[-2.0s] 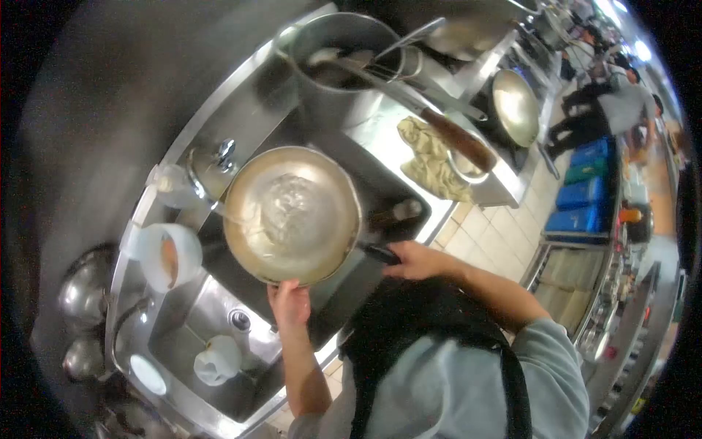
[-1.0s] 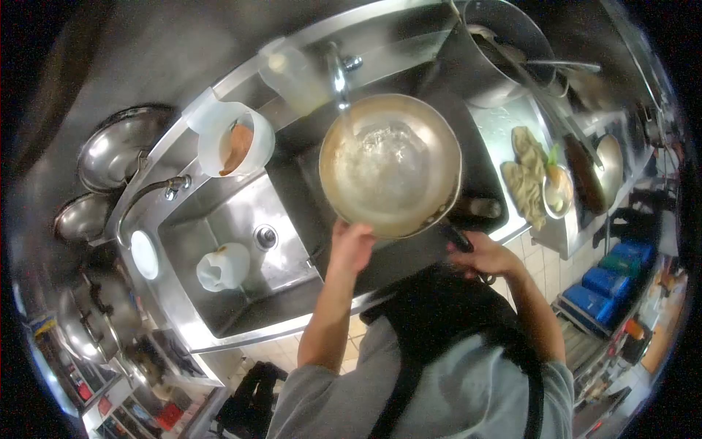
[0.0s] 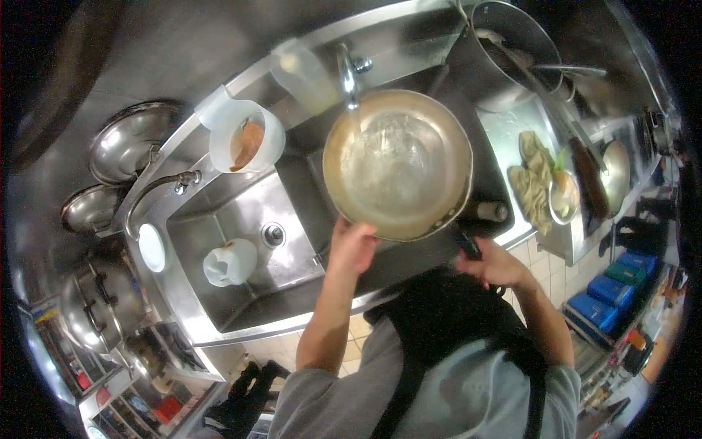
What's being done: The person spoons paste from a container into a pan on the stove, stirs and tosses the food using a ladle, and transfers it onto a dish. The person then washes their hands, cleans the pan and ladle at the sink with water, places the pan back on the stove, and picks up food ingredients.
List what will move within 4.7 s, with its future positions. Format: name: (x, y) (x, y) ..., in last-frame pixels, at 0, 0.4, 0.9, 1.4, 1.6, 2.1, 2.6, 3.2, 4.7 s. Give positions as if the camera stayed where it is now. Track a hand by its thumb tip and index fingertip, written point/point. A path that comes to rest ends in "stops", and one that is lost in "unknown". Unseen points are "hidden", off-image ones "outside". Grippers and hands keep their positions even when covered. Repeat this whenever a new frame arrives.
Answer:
gold-toned frying pan with black handle: (398, 166) (400, 166) (414, 173) (481, 195) (516, 210) (554, 222) (547, 217) (562, 231) (647, 303)
left hand: (371, 226)/(364, 202) (374, 230)/(367, 204) (381, 240)/(374, 208) (427, 252)/(426, 225) (418, 224)/(428, 212) (360, 60)/(367, 64) (361, 62)/(364, 66) (357, 54)/(364, 68) (471, 239)/(453, 234)
right hand: (460, 267)/(467, 264) (468, 274)/(473, 268) (481, 290)/(487, 284) (513, 319)/(518, 315) (516, 327)/(520, 321) (520, 337)/(520, 330) (514, 334)/(514, 326) (520, 338)/(518, 336) (604, 345)/(604, 345)

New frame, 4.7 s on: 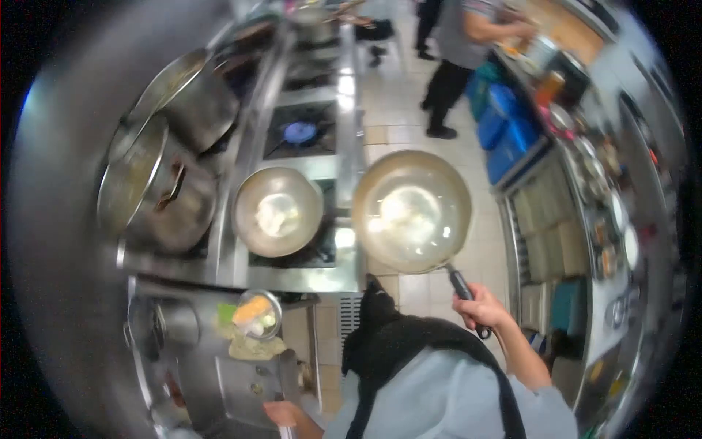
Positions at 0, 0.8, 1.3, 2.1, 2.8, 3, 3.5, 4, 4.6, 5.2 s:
gold-toned frying pan with black handle: (411, 212) (319, 118) (287, 108) (296, 112) stops
left hand: (267, 400)/(266, 403) (301, 407)/(298, 416) (479, 322)/(475, 326) (411, 320)/(408, 327) (494, 234)/(493, 239) (495, 240)/(497, 251) (485, 245)/(484, 255) (375, 214)/(372, 241) (368, 214)/(360, 227) (467, 241)/(464, 250)
right hand: (453, 308)/(457, 303) (374, 161)/(375, 160) (333, 122)/(334, 122) (342, 125)/(344, 127) (355, 125)/(353, 128) (354, 132)/(351, 135) (358, 142)/(356, 143) (372, 137)/(365, 133) (387, 124)/(384, 124) (389, 132)/(388, 133)

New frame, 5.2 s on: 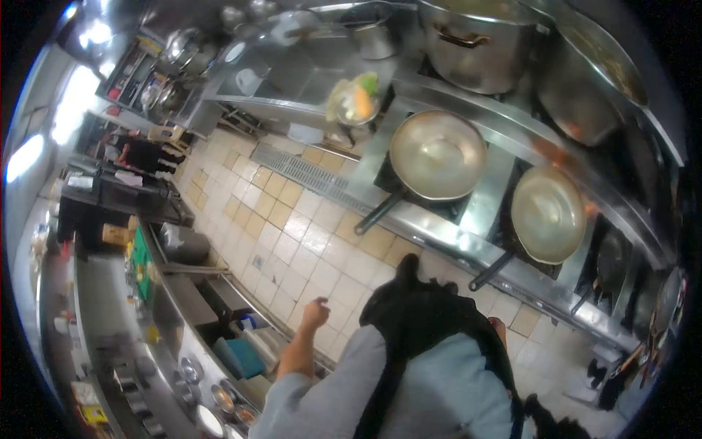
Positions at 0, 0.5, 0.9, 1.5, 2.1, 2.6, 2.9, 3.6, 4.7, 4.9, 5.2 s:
left hand: (329, 309)/(326, 302) (330, 340)/(328, 342) (301, 298)/(297, 292) (292, 254)/(285, 244) (323, 259)/(324, 255) (325, 233)/(334, 230) (319, 240)/(326, 235) (316, 234)/(324, 233) (312, 234)/(318, 230) (311, 237)/(318, 228) (319, 239)/(323, 233)
right hand: (486, 320)/(487, 320) (470, 295)/(471, 298) (446, 284)/(448, 288) (419, 272)/(420, 277) (435, 324)/(436, 325) (422, 328)/(424, 329) (420, 322)/(422, 323) (418, 314)/(419, 318) stops

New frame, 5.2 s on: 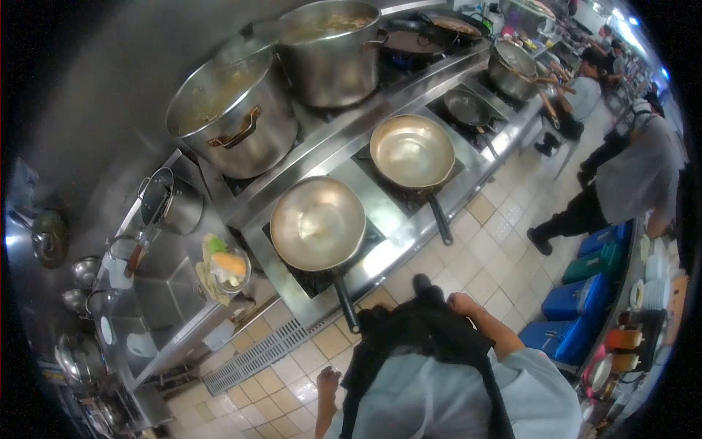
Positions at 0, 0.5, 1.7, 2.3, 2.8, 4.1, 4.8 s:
orange food piece in plastic wrap: (229, 263) (229, 263) (229, 263) (226, 257) (163, 264) (431, 277) (404, 222)
left hand: (336, 373)/(331, 367) (335, 372)/(331, 366) (238, 313)/(240, 313) (210, 255)/(210, 254) (147, 278)/(150, 265) (431, 277)/(419, 267) (399, 264)/(389, 253)

